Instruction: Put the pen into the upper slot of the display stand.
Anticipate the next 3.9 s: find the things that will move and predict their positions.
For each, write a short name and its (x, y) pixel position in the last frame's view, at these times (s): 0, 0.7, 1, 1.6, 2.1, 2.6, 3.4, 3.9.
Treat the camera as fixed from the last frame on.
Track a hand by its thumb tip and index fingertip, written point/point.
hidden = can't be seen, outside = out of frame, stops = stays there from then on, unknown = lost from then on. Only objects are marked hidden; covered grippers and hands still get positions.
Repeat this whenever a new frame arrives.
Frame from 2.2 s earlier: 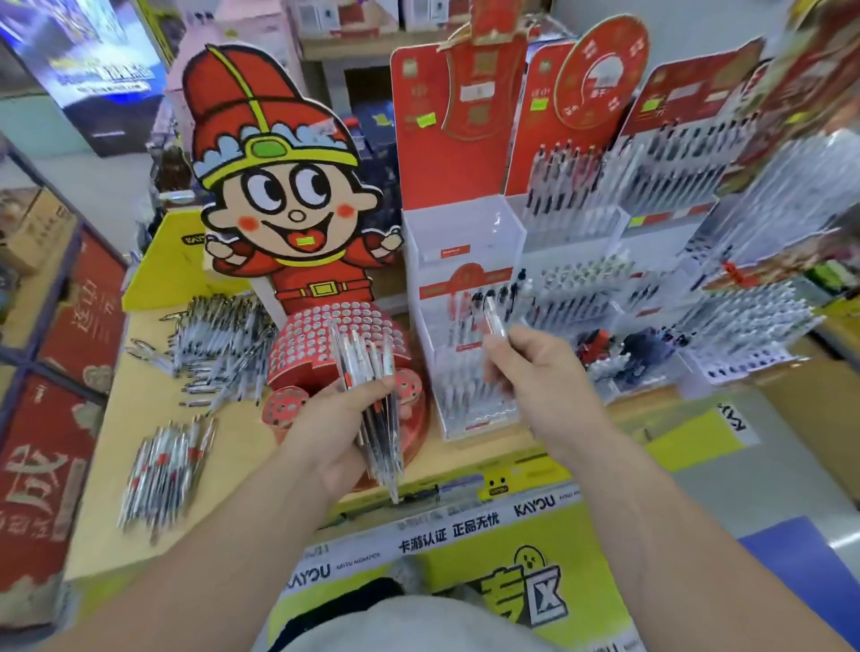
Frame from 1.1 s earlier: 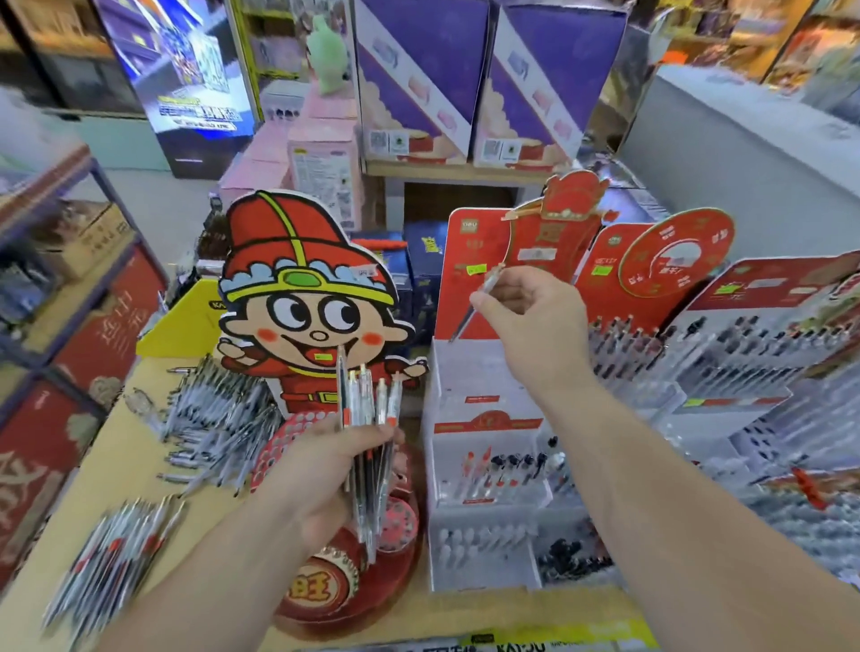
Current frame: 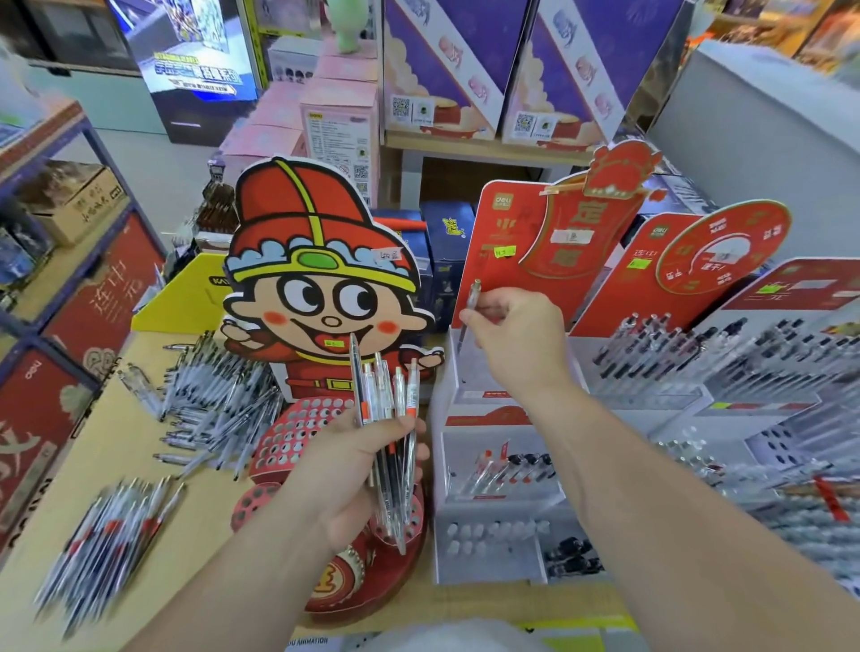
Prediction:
clear gel pen: hidden (441, 407) (461, 417) (500, 370) (510, 296) (486, 320) stops
handful of clear gel pens: (388, 444) (412, 443) (420, 447) (420, 443) (411, 446) (408, 447) (417, 446) (425, 449)
left hand: (416, 421)/(416, 414) (446, 426)/(442, 409) (457, 433)/(444, 412) (455, 423)/(443, 413) (439, 422)/(432, 421) (434, 424)/(432, 419) (443, 426)/(440, 416) (459, 427)/(463, 412)
right hand: (466, 307)/(465, 307) (437, 386)/(446, 406) (470, 381)/(469, 397) (519, 331)/(517, 331) (522, 280)/(520, 260) (489, 304)/(495, 295) (466, 360)/(470, 370) (506, 360)/(509, 367)

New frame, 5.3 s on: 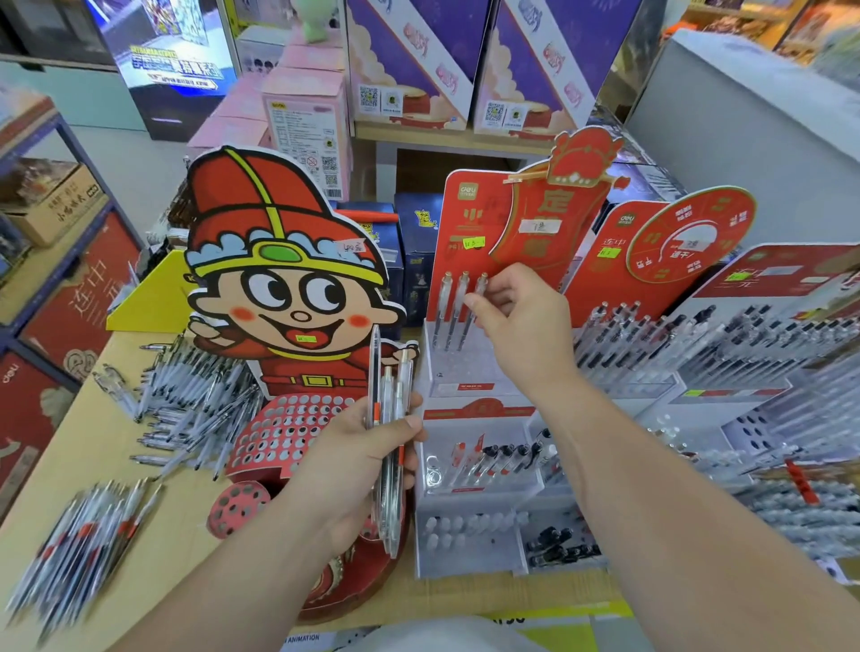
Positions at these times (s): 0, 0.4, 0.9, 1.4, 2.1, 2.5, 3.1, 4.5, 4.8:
clear gel pen: hidden hidden (454, 395) (498, 350) (500, 287) (487, 310) stops
clear gel pen: hidden hidden hidden hidden hidden hidden hidden (451, 360) (471, 391)
handful of clear gel pens: (390, 441) (399, 441) (429, 441) (416, 435) (401, 434) (401, 435) (421, 433) (422, 413) (434, 422)
left hand: (418, 419)/(423, 400) (430, 420)/(437, 401) (466, 428)/(466, 415) (450, 414)/(454, 403) (429, 411)/(436, 396) (427, 412)/(436, 398) (449, 424)/(453, 414) (455, 362)/(456, 373) (465, 387)/(465, 389)
right hand: (470, 292)/(484, 297) (475, 318)/(478, 328) (454, 374)/(447, 378) (524, 316)/(522, 314) (511, 267)/(510, 259) (495, 292)/(494, 287) (449, 329)/(456, 335) (469, 421)/(483, 407) (488, 363)/(483, 355)

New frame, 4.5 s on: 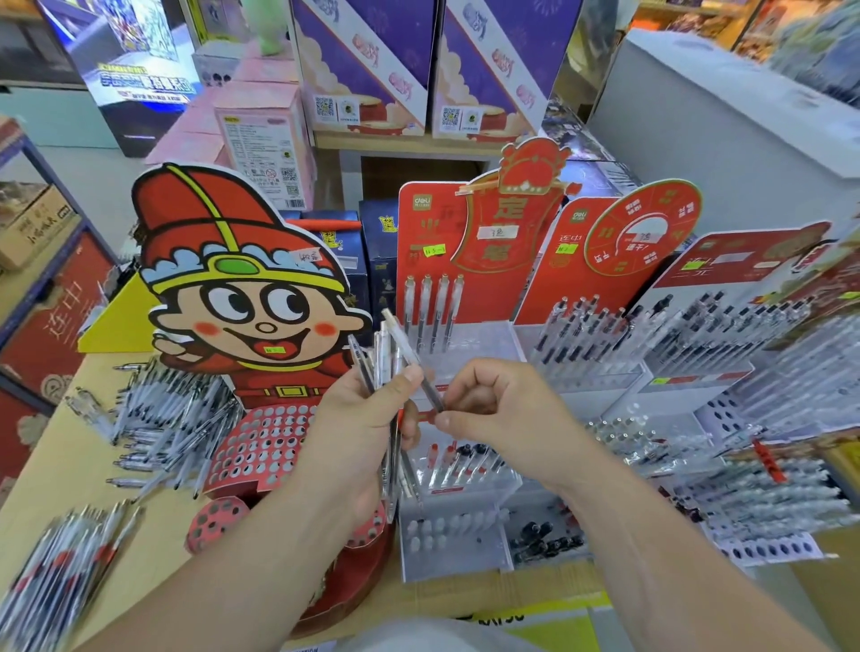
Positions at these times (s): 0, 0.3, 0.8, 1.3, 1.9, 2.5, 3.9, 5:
clear gel pen: (414, 363) (435, 392) (500, 310) (481, 288) (466, 311) stops
clear gel pen: hidden hidden hidden hidden hidden hidden (561, 388) (517, 292)
handful of clear gel pens: (387, 417) (402, 426) (396, 429) (378, 431) (376, 433) (374, 433) (472, 444) (413, 428)
left hand: (418, 365)/(419, 376) (431, 388)/(433, 391) (426, 383)/(430, 383) (403, 382)/(407, 390) (401, 388)/(406, 389) (398, 391)/(405, 387) (508, 414)/(498, 418) (424, 390)/(439, 380)
right hand: (437, 422)/(450, 408) (450, 363)/(446, 356) (510, 282)/(513, 269) (481, 259)/(486, 254) (463, 290)/(470, 278) (469, 297)/(474, 290) (529, 353)/(532, 354) (504, 256)/(511, 246)

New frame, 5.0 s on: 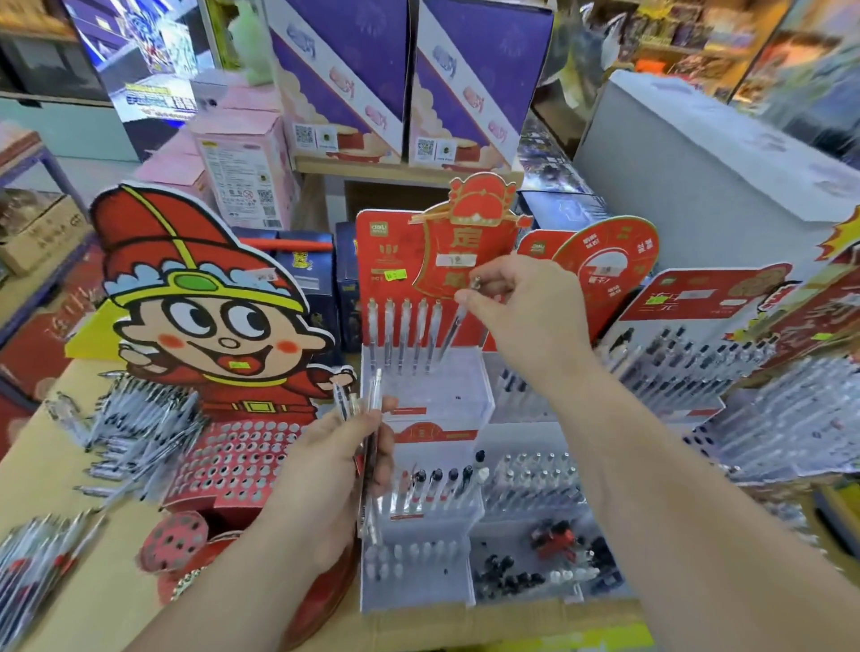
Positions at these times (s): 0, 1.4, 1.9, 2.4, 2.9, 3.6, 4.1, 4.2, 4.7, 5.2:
clear gel pen: (457, 320) (445, 334) (444, 336) (443, 328) stops
clear gel pen: hidden hidden hidden (408, 391) (457, 358) (467, 332) (460, 336) (460, 336) (458, 328) (458, 328)
clear gel pen: hidden hidden hidden hidden hidden hidden hidden hidden (400, 427) (444, 406)
clear gel pen: hidden hidden hidden hidden hidden hidden hidden hidden (382, 453) (418, 450)
handful of clear gel pens: (363, 450) (361, 448) (362, 459) (372, 456) (393, 457) (369, 448) (373, 448) (373, 447) (389, 451) (421, 450)
left hand: (377, 412)/(395, 402) (380, 408)/(392, 397) (382, 418)/(390, 414) (413, 414)/(416, 402) (406, 370)/(434, 401) (378, 399)/(381, 411) (383, 394)/(392, 395) (383, 393)/(390, 395) (415, 390)/(429, 401) (448, 385)/(474, 417)
right hand: (460, 283)/(470, 274) (442, 305)/(452, 299) (440, 311)/(457, 305) (418, 339)/(428, 344) (487, 315)/(496, 311) (471, 303)/(480, 294) (457, 307)/(468, 298) (457, 309)/(469, 301) (420, 358)/(427, 365) (455, 371)/(453, 376)

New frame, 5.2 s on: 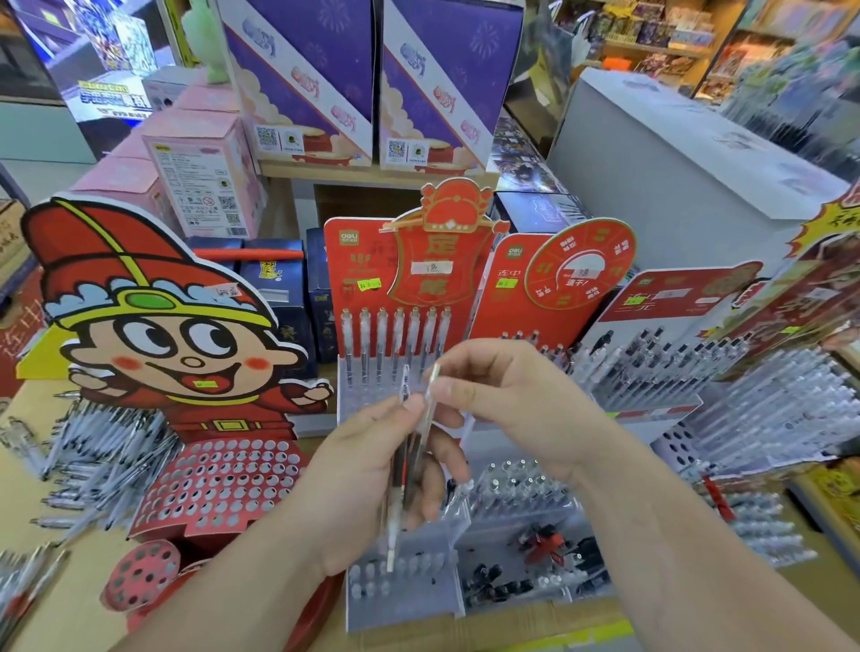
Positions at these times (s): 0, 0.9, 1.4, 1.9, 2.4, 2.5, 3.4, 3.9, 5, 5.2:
clear gel pen: (423, 423) (467, 317) (464, 322) (460, 332) (453, 341) stops
clear gel pen: (398, 470) (341, 444) (341, 447) (341, 446) (342, 447) (343, 446) (314, 387) (346, 348) stops
left hand: (428, 400)/(455, 431) (348, 385)/(365, 401) (346, 387)/(363, 406) (348, 387)/(365, 404) (348, 388)/(365, 406) (349, 387)/(366, 405) (268, 346)/(317, 350) (277, 360)/(331, 387) (339, 408)/(344, 402) (340, 407)/(344, 401)
right hand: (434, 385)/(432, 390) (474, 290)/(476, 272) (473, 290)/(475, 274) (469, 303)/(471, 287) (455, 311)/(458, 304) (456, 310)/(460, 304) (357, 431)/(359, 416) (391, 341)/(385, 319) (346, 336)/(350, 324) (339, 339)/(347, 326)

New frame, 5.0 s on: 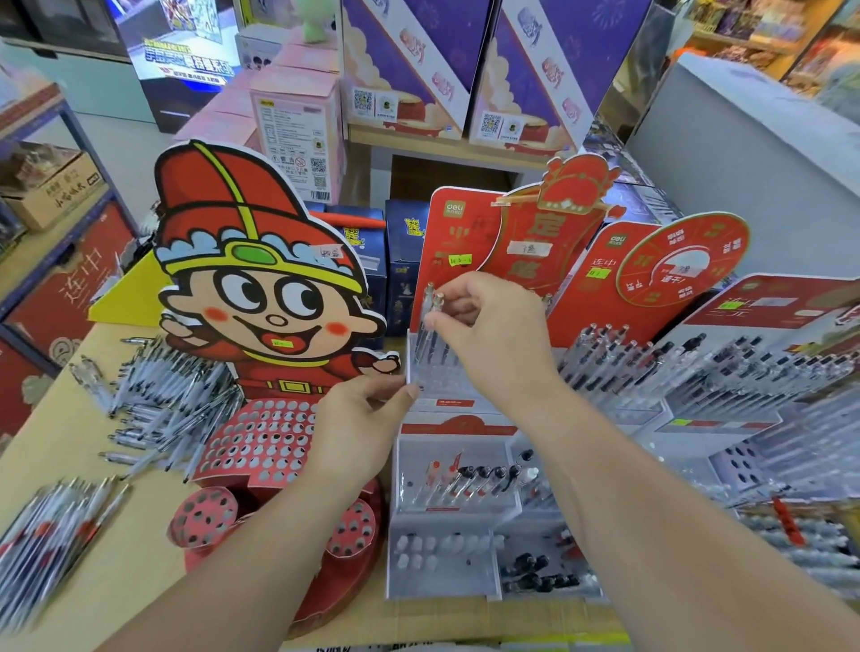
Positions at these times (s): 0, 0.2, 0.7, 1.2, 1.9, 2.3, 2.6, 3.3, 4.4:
left hand: (409, 382)/(412, 376) (410, 381)/(411, 376) (399, 382)/(407, 380) (219, 509)/(223, 524) outside (3, 543)/outside (45, 542)/(15, 535) (35, 551)/(17, 536) (16, 554)/(16, 542)
right hand: (430, 311)/(436, 299) (423, 313)/(431, 300) (427, 319)/(443, 310) (275, 478)/(299, 466) (28, 534)/(73, 519) (55, 534)/(108, 519) (47, 526)/(109, 518) (42, 541)/(90, 544) (45, 549)/(84, 564)

